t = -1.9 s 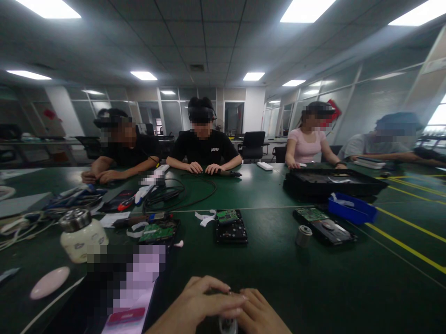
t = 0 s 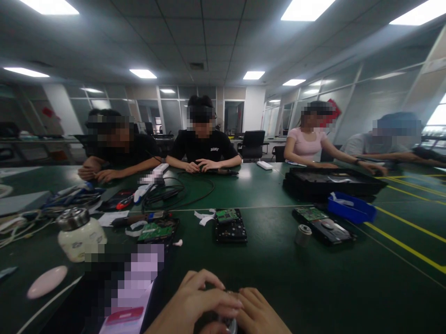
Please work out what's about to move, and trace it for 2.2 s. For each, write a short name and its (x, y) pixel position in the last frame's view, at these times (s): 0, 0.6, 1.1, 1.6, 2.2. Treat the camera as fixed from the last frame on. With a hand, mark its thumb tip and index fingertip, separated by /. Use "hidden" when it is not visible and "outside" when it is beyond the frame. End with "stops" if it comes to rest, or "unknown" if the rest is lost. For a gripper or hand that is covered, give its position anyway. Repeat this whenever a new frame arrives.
left hand: (221, 332)/(240, 308) (194, 264)/(205, 252) (189, 270)/(203, 263) (225, 319)/(238, 325) (228, 330)/(234, 310)

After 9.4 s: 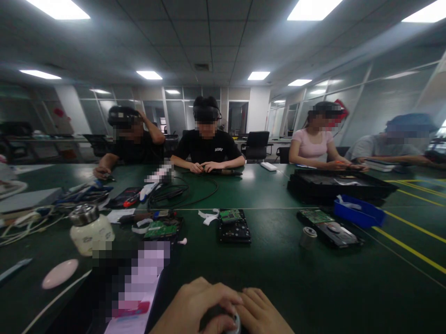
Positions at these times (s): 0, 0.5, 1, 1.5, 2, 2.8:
left hand: (225, 319)/(241, 307) (229, 329)/(242, 301) (225, 321)/(238, 303) (225, 319)/(238, 304) (195, 275)/(208, 259) (223, 321)/(239, 320)
right hand: outside/(224, 309) outside/(225, 313) outside/(225, 312) outside/(225, 315) (226, 332)/(225, 311) outside/(226, 314)

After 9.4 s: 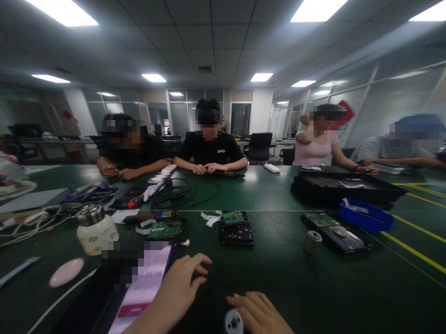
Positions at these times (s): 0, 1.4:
left hand: (201, 277)/(212, 265) (230, 324)/(243, 320)

